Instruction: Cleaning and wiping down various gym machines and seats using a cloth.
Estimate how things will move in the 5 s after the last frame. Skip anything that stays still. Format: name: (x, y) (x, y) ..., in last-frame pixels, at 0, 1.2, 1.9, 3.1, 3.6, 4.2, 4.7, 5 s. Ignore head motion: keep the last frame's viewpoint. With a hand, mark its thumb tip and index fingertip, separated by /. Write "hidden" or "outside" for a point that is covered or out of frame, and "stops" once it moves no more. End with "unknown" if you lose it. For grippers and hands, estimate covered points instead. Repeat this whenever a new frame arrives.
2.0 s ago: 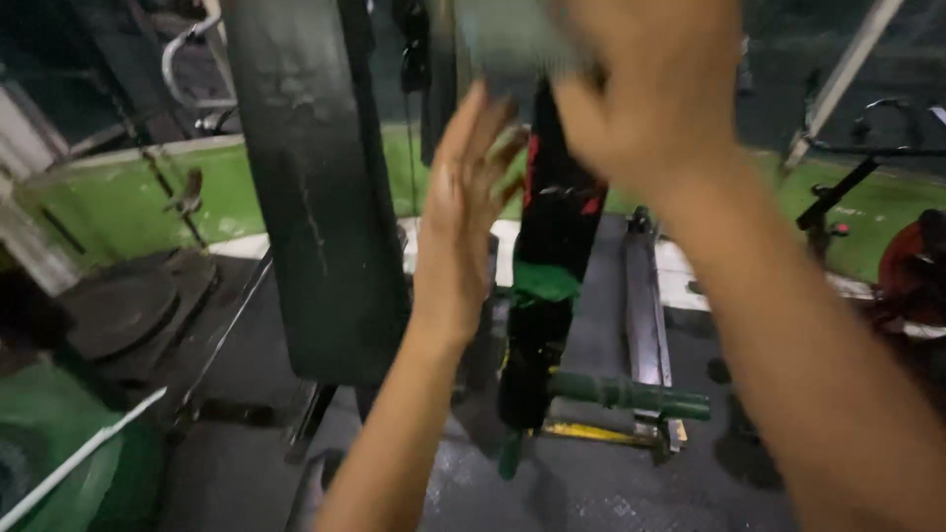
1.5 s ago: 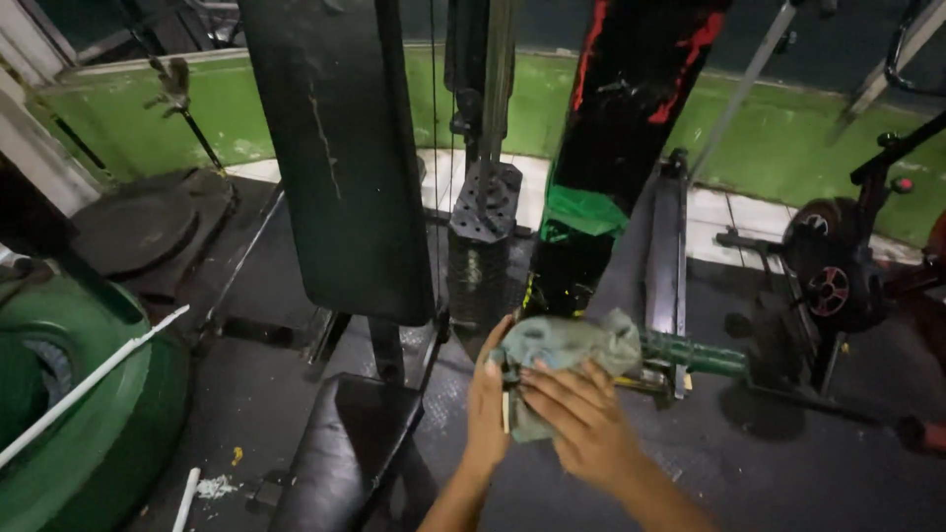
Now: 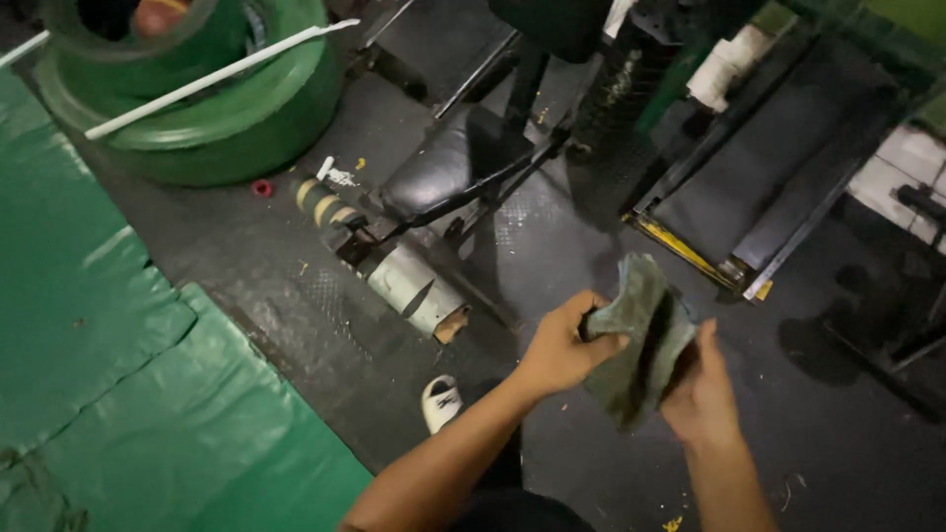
grey-blue cleaning cloth: (640, 337) (309, 109) outside outside outside outside outside outside
left hand: (626, 341)/(612, 320) (251, 66)/(290, 83) outside outside outside outside outside outside
right hand: (709, 324)/(655, 315) (362, 93)/(364, 85) outside outside outside outside outside outside

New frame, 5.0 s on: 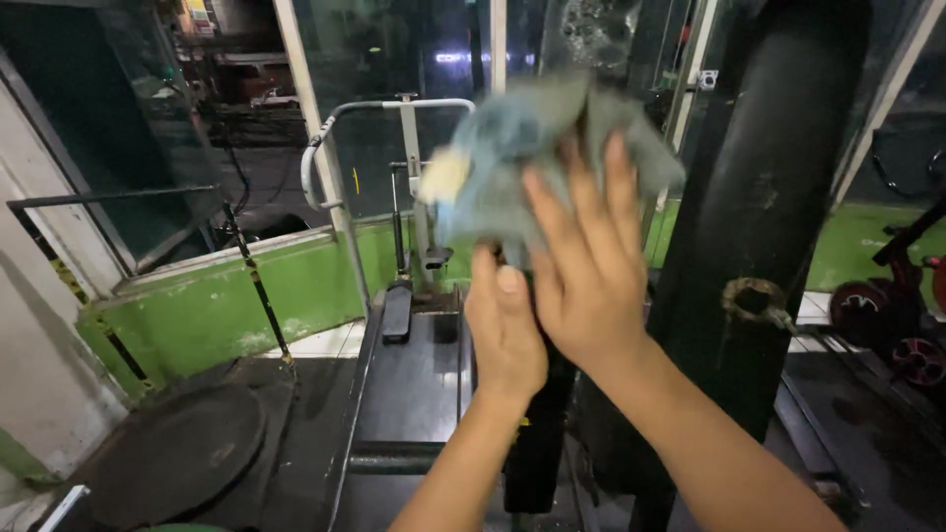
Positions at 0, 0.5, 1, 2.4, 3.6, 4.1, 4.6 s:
grey-blue cleaning cloth: (550, 166) (545, 173) (547, 323) (461, 441) (621, 395) (559, 489) (553, 263)
left hand: (503, 275)/(498, 228) (516, 282)/(507, 224) (511, 408)/(515, 360) (432, 521)/(442, 451) (520, 440)/(539, 374) (555, 525)/(521, 458) (520, 377)/(505, 301)
right hand: (537, 224)/(532, 162) (541, 226)/(535, 168) (563, 386)/(558, 339) (475, 482)/(478, 441) (627, 464)/(616, 418) outside/(554, 506) (520, 346)/(523, 293)

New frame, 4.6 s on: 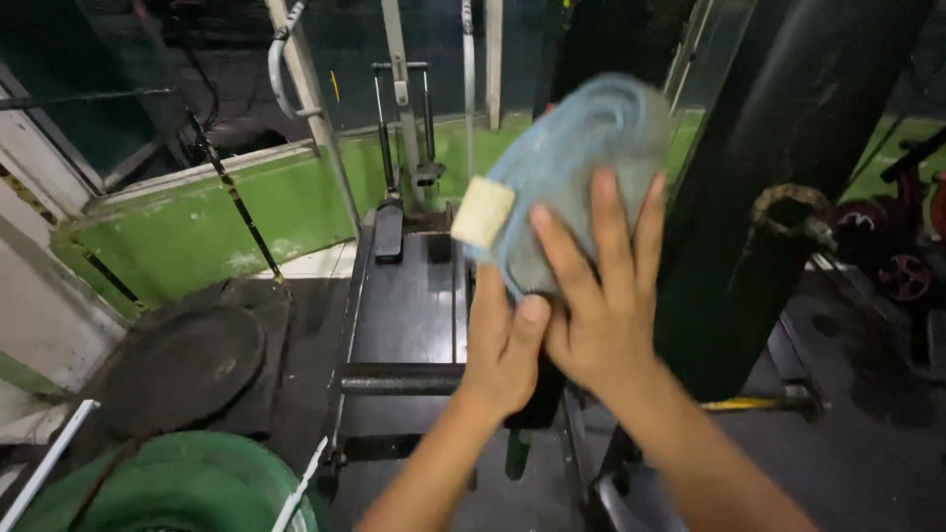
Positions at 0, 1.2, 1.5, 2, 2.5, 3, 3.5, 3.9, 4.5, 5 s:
grey-blue cleaning cloth: (573, 180) (545, 24) (622, 107) (598, 325) (558, 381) outside outside outside outside outside
left hand: (536, 304)/(517, 225) (480, 103)/(499, 42) (521, 201)/(495, 125) (507, 367)/(489, 311) (542, 457)/(524, 403) outside outside outside outside outside
right hand: (534, 273)/(540, 214) outside (599, 151)/(659, 91) (594, 353)/(641, 304) (576, 428)/(574, 379) outside outside outside outside outside

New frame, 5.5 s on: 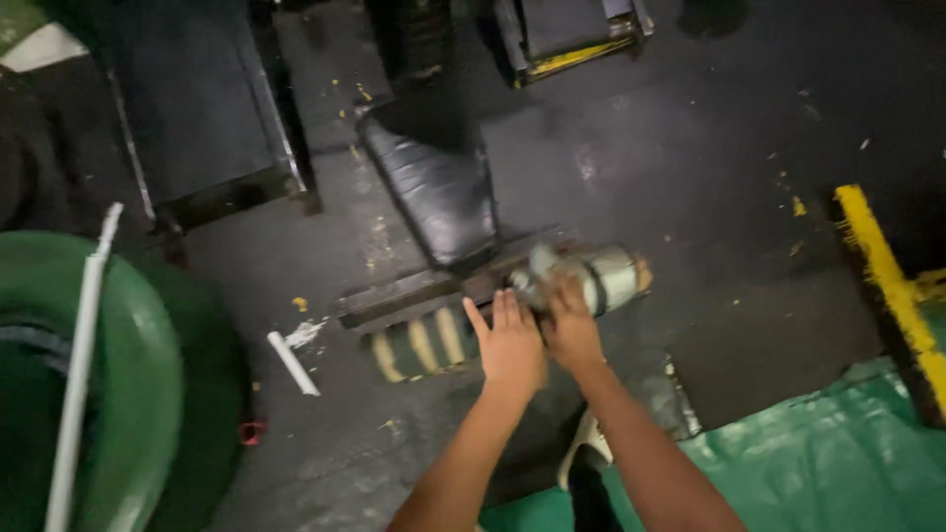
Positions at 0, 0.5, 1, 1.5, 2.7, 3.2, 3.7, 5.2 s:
grey-blue cleaning cloth: (544, 272) (572, 275) (490, 230) (480, 249) (438, 183) (468, 226) (439, 145) (509, 267)
left hand: (539, 343)/(522, 299) (554, 321)/(540, 295) (480, 252)/(452, 237) (478, 250)/(450, 214) (442, 194)/(413, 170) (479, 251)/(454, 219) (442, 152)/(418, 127) (506, 265)/(494, 246)
right hand: (552, 321)/(546, 283) (584, 301)/(574, 269) (514, 288)/(501, 235) (455, 262)/(453, 224) (448, 182)/(446, 152) (479, 246)/(474, 214) (441, 152)/(437, 121) (525, 272)/(516, 259)

